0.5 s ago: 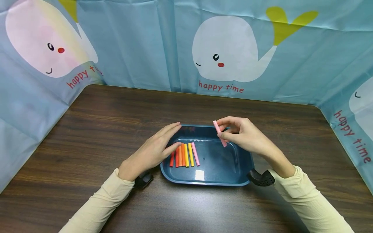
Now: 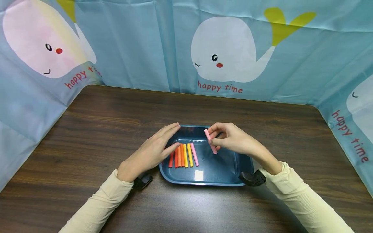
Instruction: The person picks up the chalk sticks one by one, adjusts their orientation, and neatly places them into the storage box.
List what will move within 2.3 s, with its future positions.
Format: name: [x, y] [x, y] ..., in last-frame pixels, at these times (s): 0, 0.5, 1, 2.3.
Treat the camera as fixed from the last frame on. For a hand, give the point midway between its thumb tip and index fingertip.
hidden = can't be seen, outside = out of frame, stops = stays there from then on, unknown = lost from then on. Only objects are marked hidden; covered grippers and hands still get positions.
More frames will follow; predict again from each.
pink chalk stick: [210, 142] [205, 146] [202, 151] [198, 155]
right hand: [205, 139] [199, 143] [195, 147] unknown

